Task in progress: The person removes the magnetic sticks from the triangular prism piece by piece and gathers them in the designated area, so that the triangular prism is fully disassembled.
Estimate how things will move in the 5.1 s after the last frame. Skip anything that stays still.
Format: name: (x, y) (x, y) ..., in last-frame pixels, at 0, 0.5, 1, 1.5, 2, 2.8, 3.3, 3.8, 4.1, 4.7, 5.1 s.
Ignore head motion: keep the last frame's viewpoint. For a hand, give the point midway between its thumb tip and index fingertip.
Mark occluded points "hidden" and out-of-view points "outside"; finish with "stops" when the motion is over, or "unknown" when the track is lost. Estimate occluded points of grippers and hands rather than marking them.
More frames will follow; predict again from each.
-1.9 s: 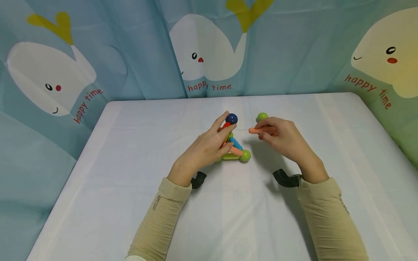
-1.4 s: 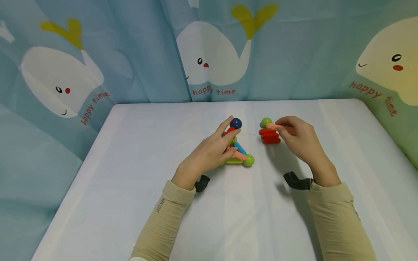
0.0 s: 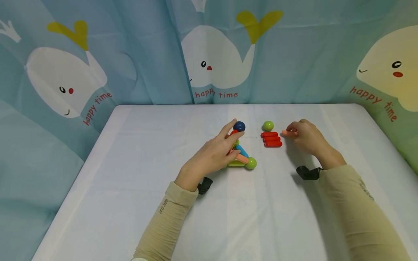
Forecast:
long peach magnetic stick: (241, 158) (241, 158) (241, 158) (241, 158) (241, 158) (238, 157) (235, 155) (235, 154) (236, 154) (250, 149) (256, 147)
left hand: (249, 142) (249, 141) (250, 140) (250, 140) (252, 142) (249, 132) stops
right hand: (295, 134) (294, 133) (295, 133) (294, 133) (288, 132) (251, 152) (240, 158) (241, 158) (242, 157) (254, 148) (262, 142)

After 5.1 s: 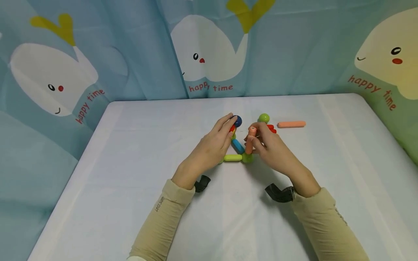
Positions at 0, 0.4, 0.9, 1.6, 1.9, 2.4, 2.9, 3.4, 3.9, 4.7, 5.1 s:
long peach magnetic stick: (251, 141) (260, 145) (261, 158) (265, 154) (266, 155) (274, 149) (286, 145) (290, 138) (290, 137) (287, 131) (287, 129)
right hand: (257, 135) (266, 144) (264, 160) (269, 157) (271, 156) (278, 151) (290, 146) (295, 138) (302, 138) (302, 136) (303, 134)

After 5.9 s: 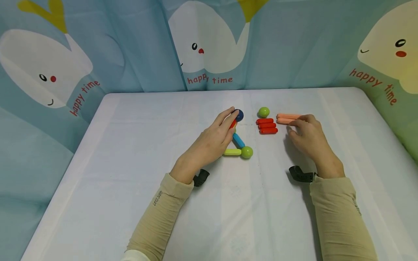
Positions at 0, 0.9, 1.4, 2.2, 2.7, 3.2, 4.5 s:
magnetic stick-and-ball prism structure: (236, 139) (234, 139) (228, 139) (227, 139) (227, 140) (230, 139) (234, 143)
dark red magnetic ball: hidden hidden (222, 138) (224, 143) (229, 143) (245, 137) (250, 136)
short red magnetic stick: (233, 124) (233, 124) (233, 124) (231, 127) (226, 127) (229, 128) (234, 133)
left hand: (245, 121) (244, 119) (239, 114) (234, 117) (230, 124) (223, 128) (244, 131)
right hand: (298, 128) (278, 122) (242, 139) (231, 145) (236, 146) (250, 140) (251, 138)

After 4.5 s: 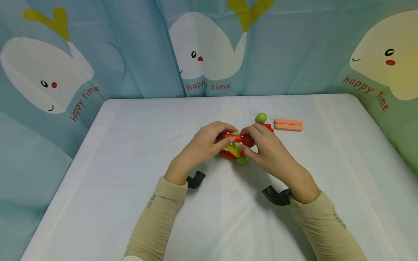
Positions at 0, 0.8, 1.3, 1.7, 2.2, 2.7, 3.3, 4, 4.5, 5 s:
dark red magnetic ball: (248, 141) (249, 143) (256, 141) (258, 140) (266, 132) (270, 127) (269, 116) (272, 108) (271, 109) (270, 113)
left hand: (243, 136) (244, 142) (244, 143) (245, 142) (239, 141) (235, 141) stops
right hand: (249, 143) (250, 144) (257, 141) (258, 141) (265, 135) (272, 130) (276, 118) (278, 111) (277, 112) (276, 114)

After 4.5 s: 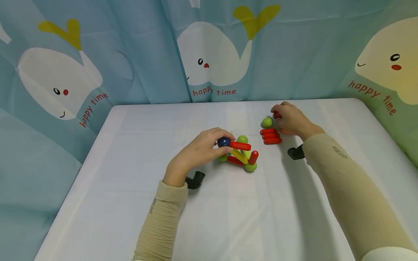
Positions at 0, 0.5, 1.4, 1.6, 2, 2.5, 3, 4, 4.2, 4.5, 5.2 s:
short red magnetic stick: (240, 146) (240, 146) (240, 146) (240, 146) (241, 146) (241, 146) (241, 147) (242, 146) (249, 145) (256, 141) (272, 135)
right hand: (283, 117) (281, 119) (282, 121) (278, 124) (267, 132) (259, 138) (251, 149) (246, 148) (252, 147) (258, 143) (273, 137)

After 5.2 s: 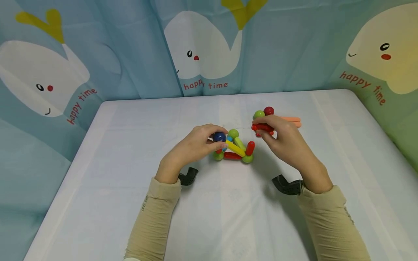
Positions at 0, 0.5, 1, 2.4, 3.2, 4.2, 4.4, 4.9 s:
short red magnetic stick: (263, 128) (267, 129) (267, 132) (265, 139) (265, 140) (266, 139) (266, 139) hidden
right hand: (264, 129) (270, 130) (270, 133) (269, 141) (273, 141) (266, 134) (260, 134) (254, 153)

